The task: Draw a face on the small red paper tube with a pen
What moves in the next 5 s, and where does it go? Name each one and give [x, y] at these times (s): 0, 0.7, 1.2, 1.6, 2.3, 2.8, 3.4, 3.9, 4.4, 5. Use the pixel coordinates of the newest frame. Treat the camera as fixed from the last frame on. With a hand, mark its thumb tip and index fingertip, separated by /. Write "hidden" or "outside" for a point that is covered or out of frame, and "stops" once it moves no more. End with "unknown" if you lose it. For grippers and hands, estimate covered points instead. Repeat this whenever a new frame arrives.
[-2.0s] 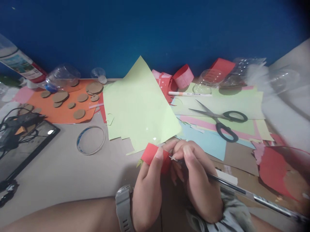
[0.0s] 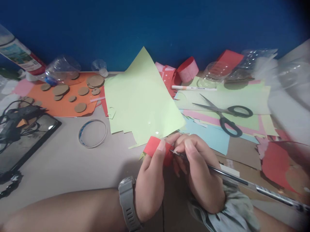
black ballpoint pen: [236, 178] [237, 180] [238, 177] [243, 179] [217, 181] [242, 181] [238, 178] stops
right hand: [184, 136]/[176, 157] [184, 137]/[176, 158] [188, 138]/[178, 159] [190, 138]/[177, 159] [180, 140]/[179, 148] [186, 135]/[180, 155] [187, 136]/[180, 157] [187, 136]/[179, 155] [188, 136]/[181, 156] [189, 137]/[180, 157]

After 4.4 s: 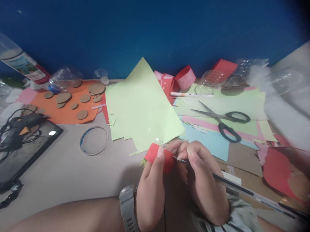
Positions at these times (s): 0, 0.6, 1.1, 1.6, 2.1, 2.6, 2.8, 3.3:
left hand: [164, 142]/[184, 149] [162, 143]/[175, 154] [163, 140]/[180, 158] [162, 141]/[177, 153] [160, 144]/[174, 157] [161, 142]/[177, 159] [160, 141]/[179, 157] [164, 140]/[180, 154]

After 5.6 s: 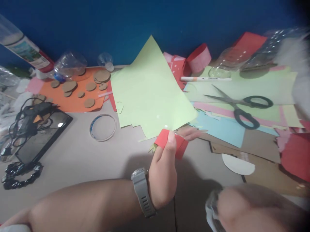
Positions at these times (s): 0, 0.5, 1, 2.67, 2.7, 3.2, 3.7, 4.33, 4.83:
black ballpoint pen: hidden [262, 183] [256, 176] [248, 182] [249, 183] [249, 183] [246, 186] [246, 185] [243, 187]
left hand: [170, 126]/[203, 134] [168, 120]/[190, 124] [166, 122]/[188, 122] [169, 122]/[191, 124] [169, 122]/[191, 124] [167, 121]/[191, 123] [165, 123]/[190, 121] [166, 124]/[188, 121] [165, 124]/[192, 123]

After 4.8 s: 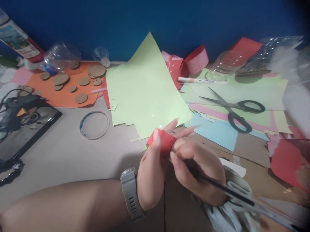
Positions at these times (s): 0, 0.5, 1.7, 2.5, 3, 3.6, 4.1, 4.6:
black ballpoint pen: [233, 193] [249, 164] [230, 168] [244, 170] [233, 166] [218, 160] [264, 178] [263, 177]
left hand: [159, 124]/[186, 125] [155, 121]/[179, 118] [155, 127]/[182, 121] [162, 126]/[175, 125] [166, 126]/[178, 126] [166, 129]/[179, 127] [161, 125]/[180, 126] [161, 125]/[182, 126]
right hand: [167, 151]/[186, 169] [201, 122]/[198, 147] [200, 133]/[189, 154] [192, 125]/[181, 148] [191, 127]/[184, 146] [187, 132]/[185, 148] [200, 127]/[182, 147] [199, 126]/[186, 149]

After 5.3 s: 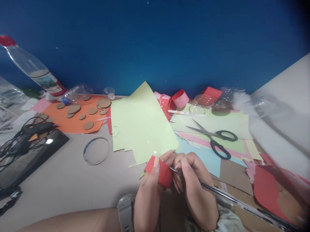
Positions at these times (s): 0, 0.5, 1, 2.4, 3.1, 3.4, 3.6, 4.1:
black ballpoint pen: [228, 197] [226, 196] [227, 198] [228, 200] [225, 200] [224, 200] [222, 209] [222, 212]
right hand: [181, 154]/[175, 171] [180, 155]/[175, 172] [183, 153]/[180, 174] [181, 156]/[178, 173] [181, 157]/[174, 173] [180, 158]/[175, 176] [174, 165]/[173, 184] [176, 166]/[174, 185]

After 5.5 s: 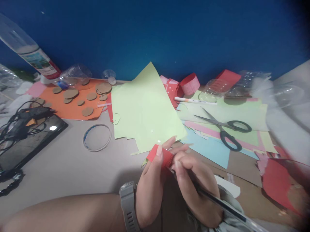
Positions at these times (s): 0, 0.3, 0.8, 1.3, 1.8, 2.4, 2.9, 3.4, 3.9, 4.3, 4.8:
black ballpoint pen: [228, 208] [233, 201] [246, 198] [231, 190] [230, 190] [250, 198] [245, 197] [244, 196] [242, 196] [241, 195] [240, 199]
left hand: [161, 138]/[178, 138] [160, 138]/[178, 137] [165, 142]/[173, 138] [167, 143]/[176, 140] [166, 143]/[177, 140] [163, 140]/[171, 139] [164, 140]/[174, 139] [165, 141]/[176, 140] [165, 141]/[176, 140] [164, 141]/[178, 141] [166, 138]/[178, 140]
right hand: [172, 162]/[180, 182] [181, 156]/[180, 179] [193, 148]/[183, 165] [189, 148]/[181, 165] [190, 148]/[181, 166] [191, 143]/[180, 165] [189, 146]/[178, 163] [191, 144]/[180, 163] [188, 149]/[180, 168] [190, 148]/[179, 167] [187, 154]/[181, 173]

